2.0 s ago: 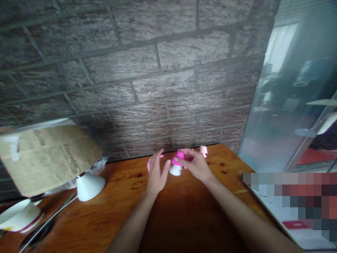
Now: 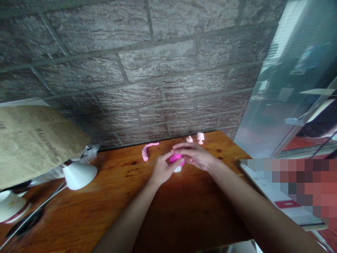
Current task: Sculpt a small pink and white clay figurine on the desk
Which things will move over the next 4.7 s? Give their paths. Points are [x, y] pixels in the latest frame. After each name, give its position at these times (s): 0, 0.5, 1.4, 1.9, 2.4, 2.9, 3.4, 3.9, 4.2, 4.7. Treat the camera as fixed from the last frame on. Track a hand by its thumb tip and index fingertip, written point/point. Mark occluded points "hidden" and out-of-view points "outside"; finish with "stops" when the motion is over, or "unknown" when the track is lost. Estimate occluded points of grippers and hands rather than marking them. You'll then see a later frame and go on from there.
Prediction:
pale pink pointed figurine piece: [190, 139] [190, 139] [189, 140] [186, 136] [175, 140] [172, 142] stops
right hand: [176, 152]/[174, 149] [174, 152]/[173, 149] [189, 145]/[188, 136] [186, 139]/[186, 134] [177, 143]/[176, 134] [174, 147]/[172, 141] [176, 152]/[173, 149] stops

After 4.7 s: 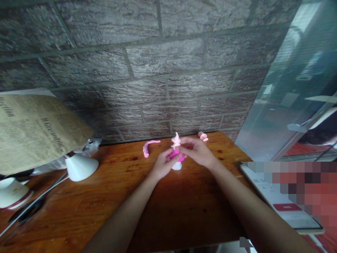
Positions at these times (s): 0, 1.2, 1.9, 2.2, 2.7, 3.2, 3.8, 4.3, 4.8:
magenta and white figurine body: [177, 159] [178, 159] [178, 159] [175, 155] [171, 155] [175, 159] [177, 159] [173, 154] [170, 151]
pale pink pointed figurine piece: [176, 141] [177, 141] [177, 142] [166, 136] [166, 135] [174, 136] [174, 138] [168, 137] [166, 135]
left hand: [183, 156]/[184, 153] [184, 156]/[184, 154] [184, 157]/[185, 154] [174, 147]/[177, 147] [169, 144]/[175, 146] [176, 147]/[181, 149] [180, 152]/[182, 150] [176, 149]/[175, 148] [173, 147]/[172, 144]
right hand: [176, 150]/[174, 145] [177, 147]/[176, 135] [176, 148]/[175, 139] [180, 142]/[179, 134] [180, 141]/[179, 141] [179, 142]/[176, 142] [177, 145]/[174, 145] [176, 145]/[176, 144] [175, 148]/[176, 149]

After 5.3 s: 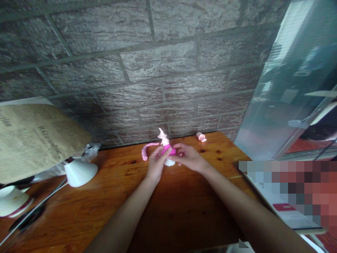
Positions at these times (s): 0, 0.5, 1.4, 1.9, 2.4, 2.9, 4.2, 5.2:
magenta and white figurine body: [168, 153] [169, 152] [172, 156] [171, 155] [161, 149] [168, 155] [166, 151] [165, 152]
pale pink pointed figurine piece: [163, 137] [165, 137] [169, 135] [168, 135] [153, 131] [166, 133] [159, 136] [158, 137]
left hand: [171, 149]/[169, 147] [172, 150]/[170, 146] [172, 150]/[174, 148] [172, 150]/[173, 148] [160, 143]/[161, 143] [166, 146]/[170, 146] [168, 149]/[165, 148] [167, 150]/[165, 149]
right hand: [168, 159]/[170, 151] [169, 157]/[168, 149] [177, 146]/[176, 150] [177, 147]/[176, 151] [183, 142]/[182, 143] [184, 141]/[183, 137] [189, 139]/[186, 141] unknown

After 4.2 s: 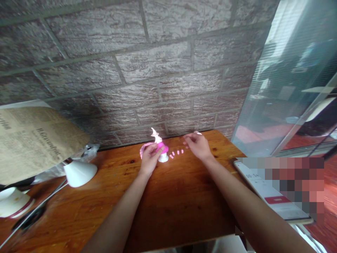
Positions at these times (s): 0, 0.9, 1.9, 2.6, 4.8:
magenta and white figurine body: [163, 150] [162, 151] [160, 152] [159, 152] [155, 150]
pale pink pointed figurine piece: [156, 136] [155, 137] [153, 139] [155, 137] [149, 136]
pale pink stubby clay piece: [197, 133] hidden [194, 135] [191, 142] [193, 141]

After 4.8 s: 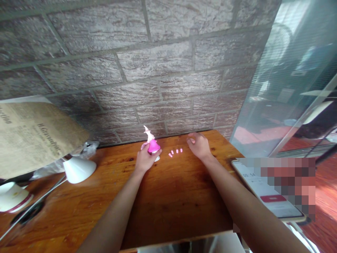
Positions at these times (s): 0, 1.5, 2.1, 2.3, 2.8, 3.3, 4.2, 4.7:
magenta and white figurine body: [154, 148] [161, 150] [145, 142] [148, 145] [156, 148] [157, 148] [158, 152] [160, 152]
pale pink pointed figurine piece: [148, 134] [152, 134] [131, 133] [136, 134] [149, 135] [152, 134] [148, 142] [155, 142]
curved pink clay strip: [143, 145] [168, 143] [168, 155] [169, 155] [173, 145] stops
left hand: [160, 150]/[157, 148] [169, 152]/[163, 150] [153, 141]/[149, 141] [156, 144]/[151, 145] [163, 150]/[158, 149] [159, 149]/[160, 146] [160, 153]/[162, 145] [164, 150]/[163, 145]
right hand: [189, 138]/[187, 137] [171, 156]/[170, 142] [173, 155]/[168, 156] [171, 152]/[170, 153] [172, 146]/[173, 140] [170, 148]/[172, 151] [169, 151]/[172, 150] [169, 151]/[173, 151]

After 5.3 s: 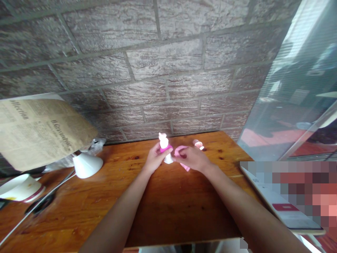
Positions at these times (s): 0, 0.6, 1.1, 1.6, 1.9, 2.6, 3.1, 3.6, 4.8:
magenta and white figurine body: [167, 152] [170, 156] [173, 158] stops
pale pink pointed figurine piece: [163, 141] [171, 143] [175, 141] stops
curved pink clay strip: [179, 153] [179, 162] stops
left hand: [172, 150]/[169, 146] [179, 156]/[175, 147] [178, 157]/[179, 149] [178, 159]/[178, 152] [178, 160]/[178, 152] [178, 159]/[179, 151] [179, 159]/[179, 152] [178, 159]/[179, 152] [179, 159]/[178, 154]
right hand: [174, 157]/[184, 164] [173, 148]/[172, 140] [176, 144]/[174, 145] [175, 145]/[173, 146] [174, 146]/[173, 146] [176, 144]/[173, 144] [175, 146]/[175, 145] [176, 145]/[173, 146] [174, 150]/[171, 148]

